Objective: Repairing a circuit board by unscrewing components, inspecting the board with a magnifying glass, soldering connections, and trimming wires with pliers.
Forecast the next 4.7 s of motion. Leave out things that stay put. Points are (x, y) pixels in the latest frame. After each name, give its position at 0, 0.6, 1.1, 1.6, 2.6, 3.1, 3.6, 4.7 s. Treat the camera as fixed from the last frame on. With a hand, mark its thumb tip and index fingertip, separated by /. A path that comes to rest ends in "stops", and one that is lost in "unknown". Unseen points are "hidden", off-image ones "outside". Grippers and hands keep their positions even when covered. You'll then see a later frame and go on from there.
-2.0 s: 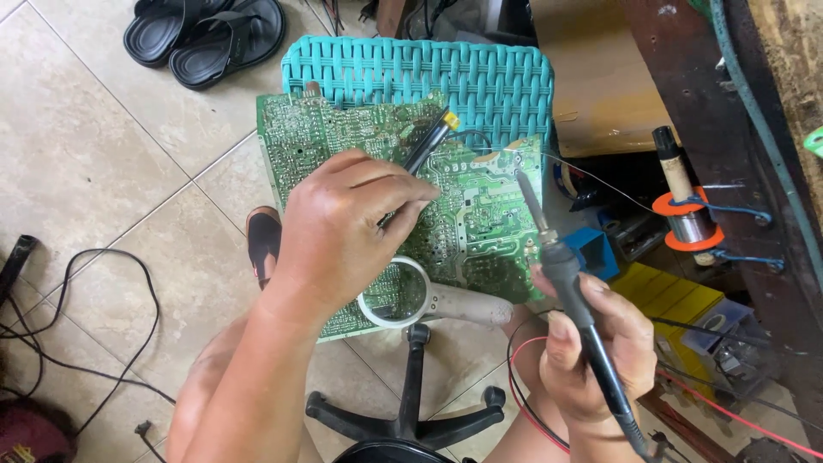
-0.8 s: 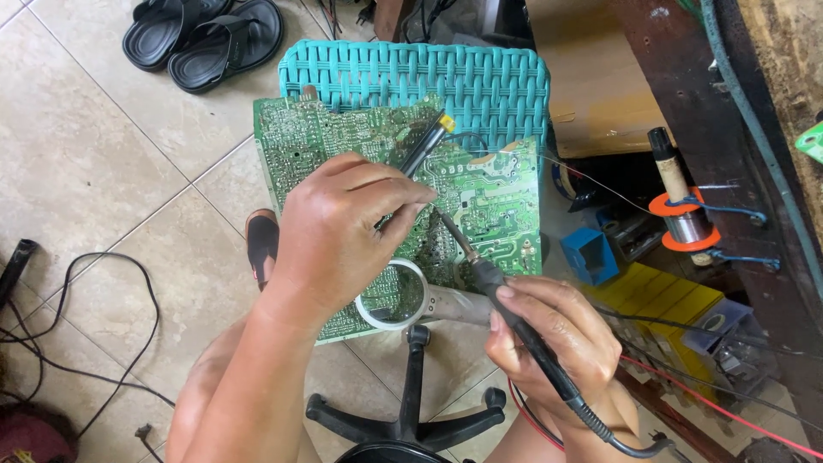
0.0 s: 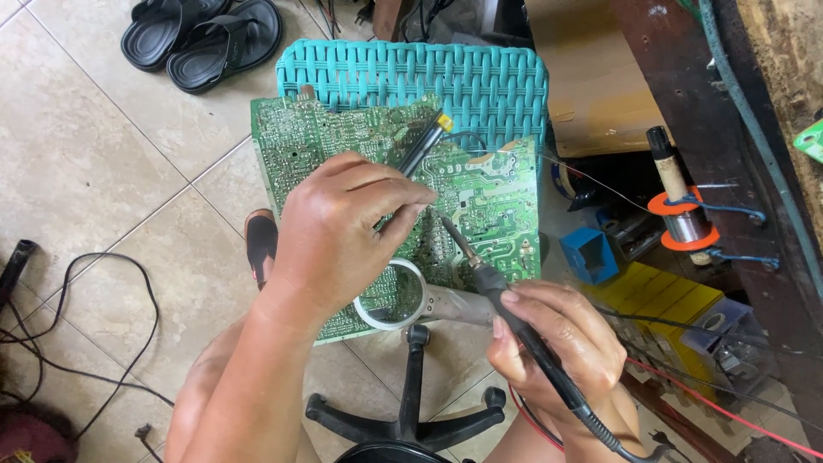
black soldering iron: (502, 296) (497, 291) (500, 291) (603, 314) (615, 323) (683, 353) (695, 351) (583, 272)
small green-handled knife: hidden hidden hidden hidden outside outside hidden (435, 149)
thin solder wire: (552, 159) (552, 158) (553, 160) hidden hidden hidden (567, 170) (567, 170)
left hand: (416, 193)/(430, 198) (420, 197)/(431, 200) (424, 199)/(433, 199) (346, 127)/(368, 115) (283, 127)/(270, 97) (704, 32)/outside outside/(377, 94) (442, 158)/(448, 93)
right hand: (501, 318)/(505, 304) (497, 316)/(500, 299) (498, 317)/(504, 295) (601, 354)/(632, 327) (625, 326)/(611, 312) (697, 369)/(685, 342) (709, 373)/(700, 344) (591, 278)/(589, 267)

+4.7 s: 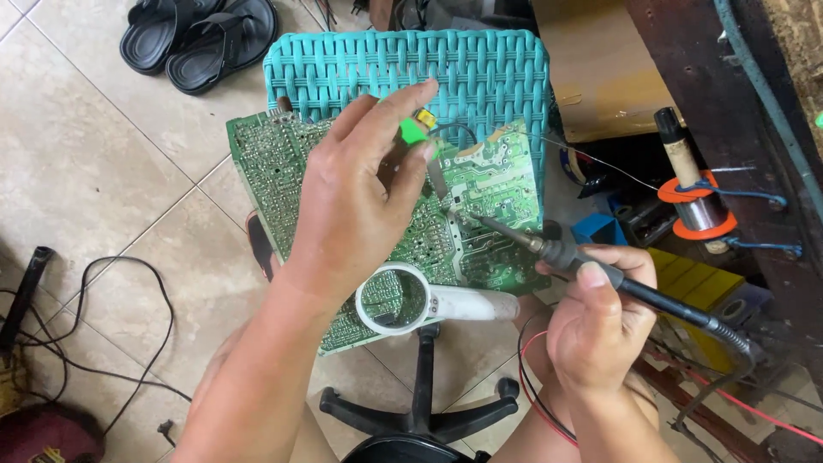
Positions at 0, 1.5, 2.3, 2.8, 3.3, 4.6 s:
black soldering iron: (585, 266) (556, 265) (535, 280) (534, 289) (504, 303) (495, 307)
small green-handled knife: (419, 144) (433, 171) (422, 170) (425, 171) (426, 171) (427, 186)
left hand: (429, 153)/(430, 84) (438, 189)/(437, 168) (423, 180)/(431, 187) (419, 178)/(426, 194) (423, 179)/(425, 195) (426, 189)/(428, 196)
right hand: (593, 272)/(591, 261) (555, 270)/(559, 258) (531, 287)/(537, 274) (516, 297)/(533, 282) (493, 311)/(509, 299) (482, 322)/(496, 307)

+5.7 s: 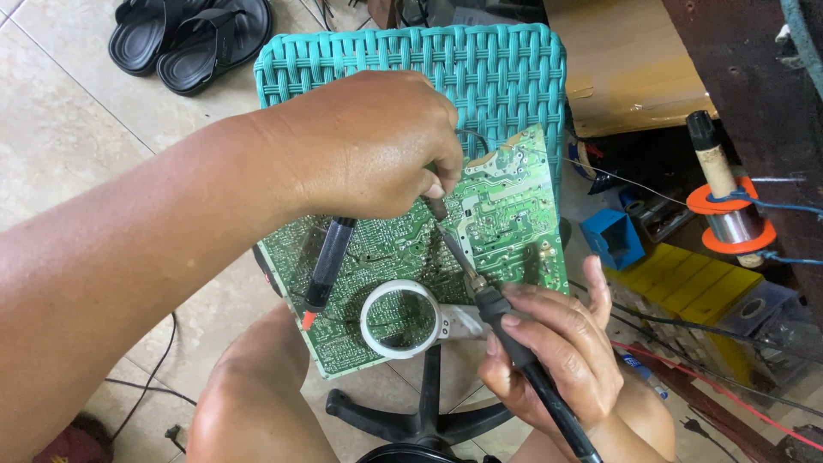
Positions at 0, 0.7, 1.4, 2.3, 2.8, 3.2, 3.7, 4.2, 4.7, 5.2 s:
black soldering iron: (508, 327) (529, 333) (561, 246) stops
small green-handled knife: (431, 192) (442, 191) (186, 199) stops
broken green circuit board: (400, 238) (400, 238) (393, 221) stops
left hand: (433, 192)/(432, 202) (442, 194)/(443, 195) (239, 155)/(204, 184) (261, 160)/(208, 195) (260, 160)/(208, 195) (259, 160)/(209, 195) (260, 162)/(210, 196) (261, 160)/(213, 194) (259, 155)/(209, 197) (254, 158)/(208, 198)
right hand: (491, 348)/(505, 329) (515, 349)/(532, 321) (567, 242)/(558, 241) (571, 244)/(557, 243) (568, 243)/(556, 242) (568, 242)/(552, 243) (570, 243)/(552, 246) (570, 242)/(554, 244) (568, 244)/(552, 236) (567, 242)/(551, 234)

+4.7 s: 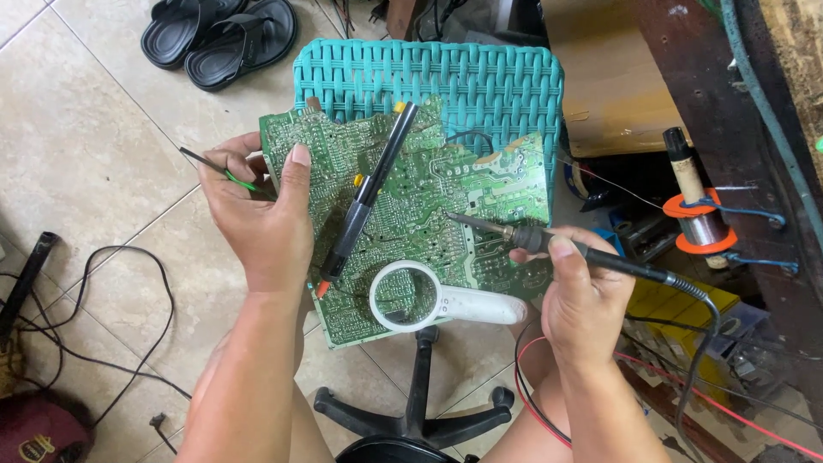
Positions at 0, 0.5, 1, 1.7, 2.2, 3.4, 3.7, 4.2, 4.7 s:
black soldering iron: (552, 246) (552, 245) (551, 248) (554, 248) (554, 248) (562, 248) (574, 248) (595, 256) (621, 272)
small green-handled knife: (230, 176) (230, 175) (230, 176) (230, 175) (229, 176) (278, 177) (397, 205) (409, 222) hidden
left hand: (293, 145)/(247, 177) (288, 147)/(245, 178) (291, 145)/(245, 177) (292, 147)/(247, 178) (292, 148)/(246, 179) (316, 162)/(296, 184) (410, 213)/(389, 200) (411, 243)/(394, 232) (458, 179)/(445, 180)
right hand: (557, 243)/(544, 237) (556, 241)/(543, 235) (555, 243)/(547, 236) (556, 244)/(547, 236) (555, 246)/(546, 237) (572, 248)/(561, 236) (583, 248)/(570, 236) (606, 257)/(592, 248) (627, 269)/(605, 259)

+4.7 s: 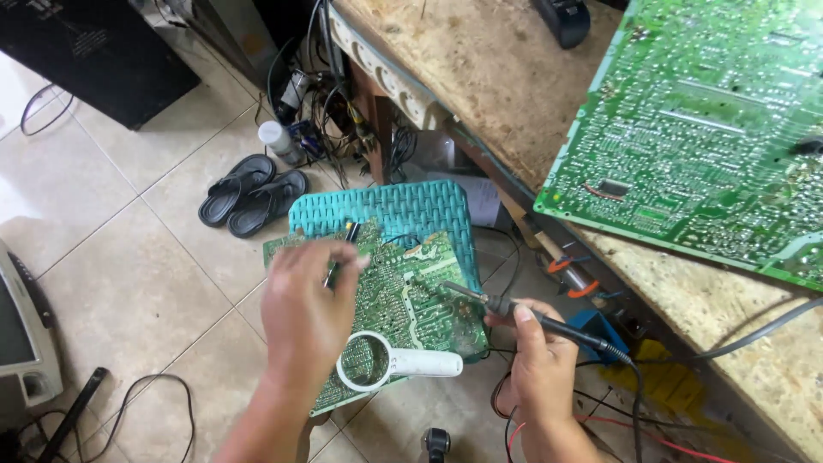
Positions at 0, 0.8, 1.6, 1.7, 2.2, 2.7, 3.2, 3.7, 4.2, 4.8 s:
black soldering iron: (522, 315) (483, 313) (472, 307) (474, 307) (469, 306) stops
black and yellow desoldering pump: (333, 273) (329, 283) (264, 266) (238, 249) (167, 296) (275, 290) (289, 286) (251, 277) (272, 271) (297, 279)
left hand: (367, 254)/(358, 256) (348, 278)/(323, 267) (284, 274)/(273, 272) (263, 259)/(253, 253) (145, 296)/(188, 311) (283, 285)/(281, 274) (299, 281)/(295, 269) (232, 303)/(285, 280) (277, 272)/(289, 262) (313, 272)/(316, 271)
right hand: (522, 310)/(511, 308) (486, 308)/(483, 303) (475, 305)/(474, 305) (476, 304)/(474, 304) (469, 304)/(470, 302) stops

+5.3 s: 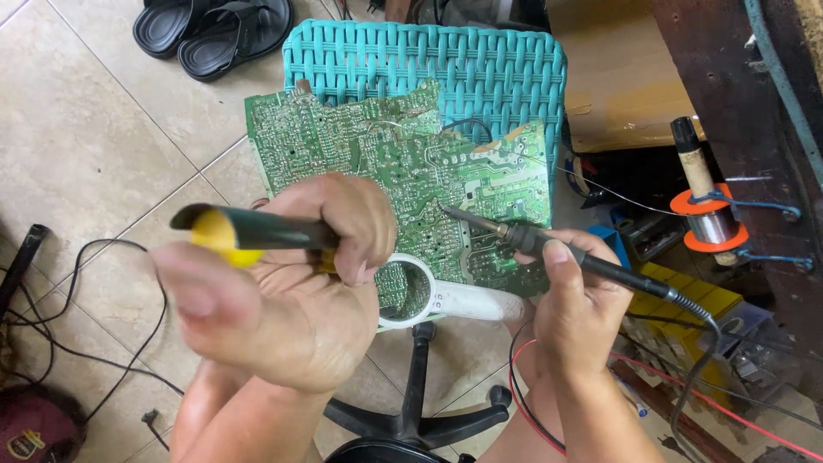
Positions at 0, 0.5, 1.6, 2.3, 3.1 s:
black and yellow desoldering pump: (289, 237) (323, 168) (233, 181) (317, 182) (314, 170)
left hand: (200, 268)/(346, 267) (352, 166)/(346, 147) (225, 182)/(284, 188) (342, 168)/(341, 163) (336, 169)/(331, 137)

